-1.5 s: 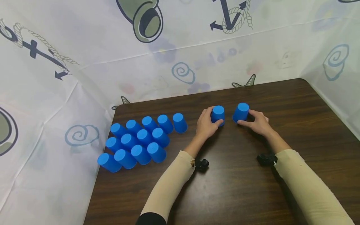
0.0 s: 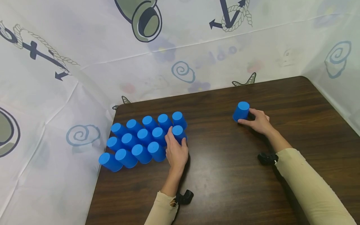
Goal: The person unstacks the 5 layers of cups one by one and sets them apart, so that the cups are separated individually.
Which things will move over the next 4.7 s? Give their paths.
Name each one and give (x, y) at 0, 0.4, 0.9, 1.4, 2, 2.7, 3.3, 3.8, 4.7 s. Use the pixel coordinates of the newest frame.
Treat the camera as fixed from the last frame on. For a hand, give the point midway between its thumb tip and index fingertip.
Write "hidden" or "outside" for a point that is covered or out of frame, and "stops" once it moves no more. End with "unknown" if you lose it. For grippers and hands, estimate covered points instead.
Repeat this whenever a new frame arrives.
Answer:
blue plastic cup: (241, 111) (241, 111) (241, 111) (241, 111) (241, 111) (241, 111) (230, 116) (194, 144) (175, 151)
left hand: (174, 132) (173, 131) (174, 131) (174, 136) (175, 139) (158, 147) (154, 148) stops
right hand: (238, 115) (237, 115) (238, 115) (237, 115) (237, 115) (237, 115) (227, 119) (190, 145) (172, 152)

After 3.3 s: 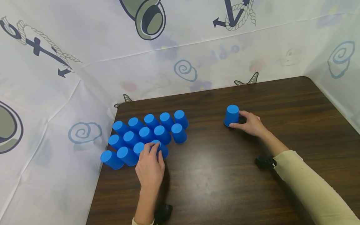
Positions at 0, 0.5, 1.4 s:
blue plastic cup: (232, 116) (196, 143) (178, 149)
right hand: (229, 118) (193, 144) (174, 150)

